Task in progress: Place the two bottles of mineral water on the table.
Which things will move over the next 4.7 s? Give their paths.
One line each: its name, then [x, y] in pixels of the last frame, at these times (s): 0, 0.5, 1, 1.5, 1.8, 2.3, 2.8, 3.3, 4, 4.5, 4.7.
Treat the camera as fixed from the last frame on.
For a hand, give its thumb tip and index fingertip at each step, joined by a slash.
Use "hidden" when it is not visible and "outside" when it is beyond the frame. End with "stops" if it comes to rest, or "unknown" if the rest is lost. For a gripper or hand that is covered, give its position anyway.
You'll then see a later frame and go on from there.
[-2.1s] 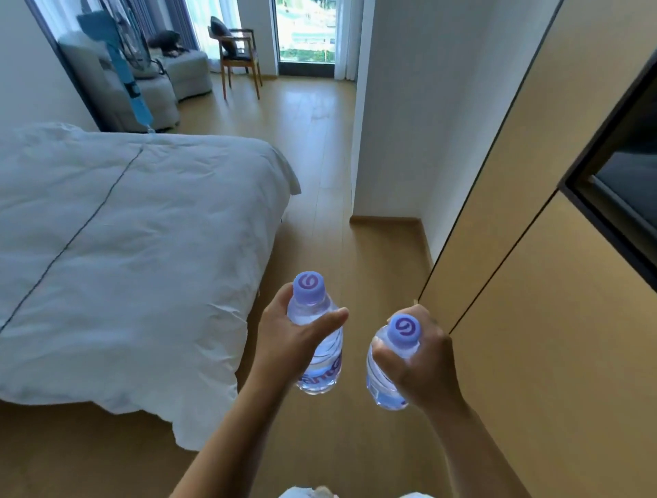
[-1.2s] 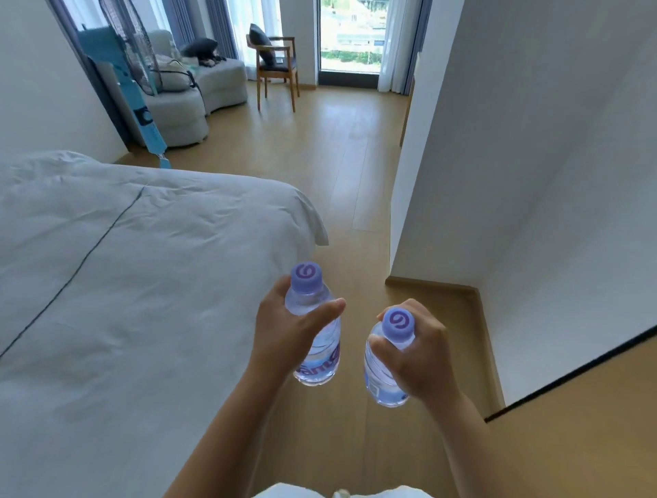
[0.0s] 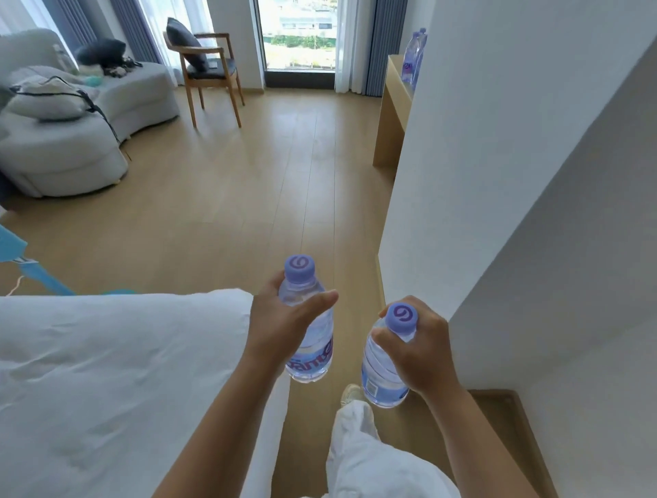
clear water bottle with purple cap: [306, 320] [328, 173] [327, 110] [324, 75] [335, 65] [355, 44] [381, 24] [409, 20] [442, 26] stops
clear water bottle with purple cap: [389, 356] [379, 177] [357, 116] [350, 78] [356, 62] [372, 45] [386, 26] [419, 10] [450, 13] [453, 18] [451, 12]
left hand: [334, 288]/[317, 278] [347, 141]/[336, 142] [339, 82]/[333, 86] [332, 53]/[329, 54] [343, 44]/[340, 48] [363, 27]/[360, 30] [388, 15]/[387, 15] [417, 15]/[416, 16] [447, 30]/[450, 30] [446, 34]/[453, 37] [445, 31]/[452, 35]
right hand: [375, 322]/[381, 319] [368, 159]/[373, 162] [352, 102]/[356, 105] [348, 69]/[351, 72] [353, 51]/[357, 59] [372, 39]/[374, 42] [390, 25]/[394, 29] [429, 10]/[429, 12] [466, 26]/[461, 25] [463, 35]/[460, 33] [461, 24]/[463, 30]

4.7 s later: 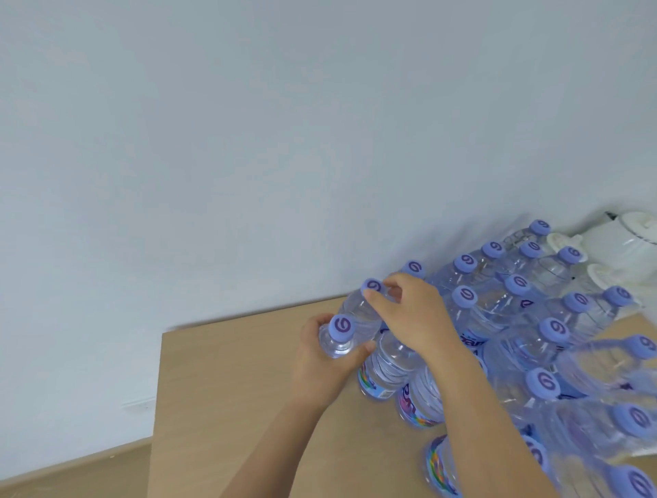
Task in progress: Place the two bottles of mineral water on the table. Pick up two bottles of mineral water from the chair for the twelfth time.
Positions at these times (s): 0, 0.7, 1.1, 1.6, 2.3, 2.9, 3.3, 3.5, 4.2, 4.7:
clear water bottle with purple cap: [337, 347] outside hidden hidden hidden hidden hidden hidden hidden hidden
clear water bottle with purple cap: [361, 310] [554, 451] hidden hidden hidden hidden hidden hidden hidden hidden
left hand: [378, 347]/[342, 320] outside outside outside outside outside outside outside outside outside
right hand: [367, 285]/[381, 284] outside outside outside outside outside outside outside outside outside

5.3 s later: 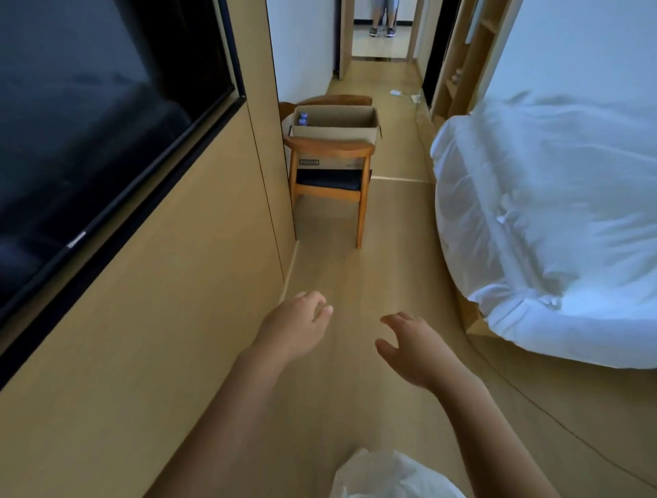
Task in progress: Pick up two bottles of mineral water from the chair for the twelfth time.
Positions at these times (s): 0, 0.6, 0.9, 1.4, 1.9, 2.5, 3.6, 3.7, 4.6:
clear water bottle with purple cap: [302, 123] [302, 123] [302, 123] [302, 123] [302, 123] [302, 123] [330, 130] [331, 131] [336, 153]
left hand: [329, 301]/[324, 299] [335, 171]/[334, 176] [325, 121]/[325, 126] [320, 100]/[321, 108] [316, 91]/[315, 98] [303, 104]/[302, 107] [311, 107]/[306, 112] [311, 109]/[308, 113] [331, 114]/[329, 120]
right hand: [373, 335]/[377, 308] [366, 189]/[368, 181] [351, 144]/[354, 141] [345, 114]/[345, 117] [330, 93]/[328, 92] [299, 119]/[300, 121] [317, 126]/[316, 126] [321, 127]/[320, 127] [343, 153]/[344, 148]

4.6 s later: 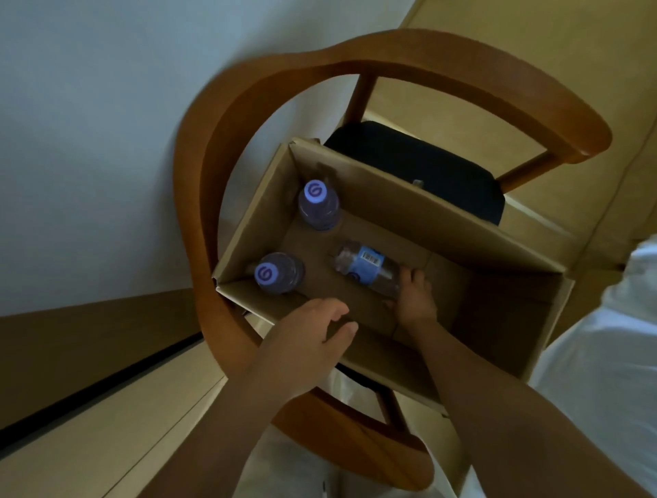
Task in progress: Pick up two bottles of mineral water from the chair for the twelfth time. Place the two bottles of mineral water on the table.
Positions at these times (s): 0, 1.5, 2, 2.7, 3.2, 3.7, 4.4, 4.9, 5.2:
clear water bottle with purple cap: [376, 271] [219, 369] [183, 347] [179, 354] outside hidden hidden hidden hidden
clear water bottle with purple cap: [319, 205] [319, 205] [312, 206] [306, 237] hidden hidden hidden hidden hidden
left hand: [356, 318]/[354, 298] [273, 419]/[188, 386] [230, 397]/[163, 341] [233, 405]/[172, 367] outside unknown
right hand: [385, 300]/[401, 266] [304, 265]/[312, 279] [286, 212]/[315, 189] [285, 243]/[313, 204] unknown

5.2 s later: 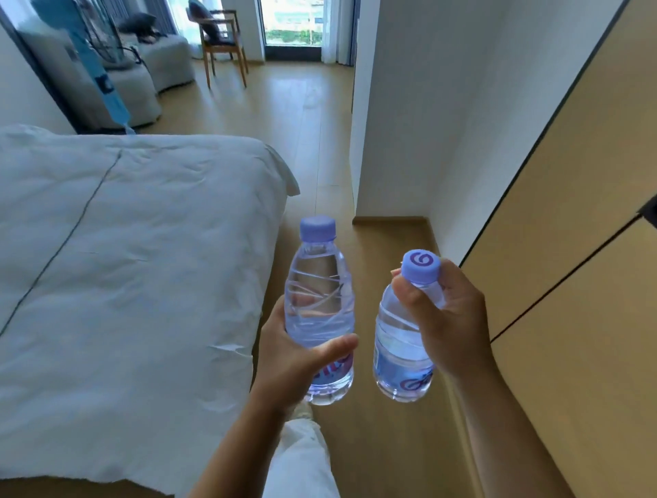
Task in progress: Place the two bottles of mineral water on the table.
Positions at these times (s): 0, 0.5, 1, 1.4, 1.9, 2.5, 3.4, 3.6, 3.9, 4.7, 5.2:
clear water bottle with purple cap: [319, 311] [291, 142] [292, 95] [292, 64] [282, 30] [302, 20] [306, 2] [309, 1] outside outside [379, 12]
clear water bottle with purple cap: [409, 328] [336, 139] [323, 85] [319, 56] [302, 29] [317, 18] [322, 1] outside outside outside [370, 4]
left hand: [358, 345]/[326, 297] [308, 150]/[298, 142] [306, 101]/[294, 94] [303, 67]/[292, 64] [289, 28]/[284, 34] [308, 20]/[303, 22] [310, 3]/[308, 5] [312, 3]/[312, 1] outside/[323, 1] [360, 0]/outside [376, 15]/[381, 10]
right hand: [400, 281]/[398, 272] [326, 106]/[331, 107] [316, 64]/[318, 62] [312, 37]/[313, 38] [299, 13]/[300, 12] [314, 6]/[315, 6] outside outside outside outside [373, 0]/[374, 1]

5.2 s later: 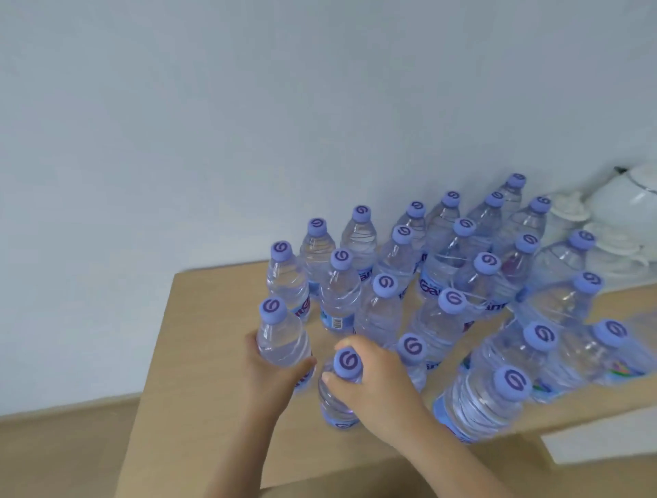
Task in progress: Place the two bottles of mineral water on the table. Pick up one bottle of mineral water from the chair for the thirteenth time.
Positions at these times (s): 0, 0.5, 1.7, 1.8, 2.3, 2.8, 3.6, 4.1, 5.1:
left hand: [313, 364]/[276, 334] [319, 358]/[288, 321] outside outside outside outside outside outside outside
right hand: [326, 367]/[334, 359] [338, 370]/[342, 336] outside outside outside outside outside outside outside

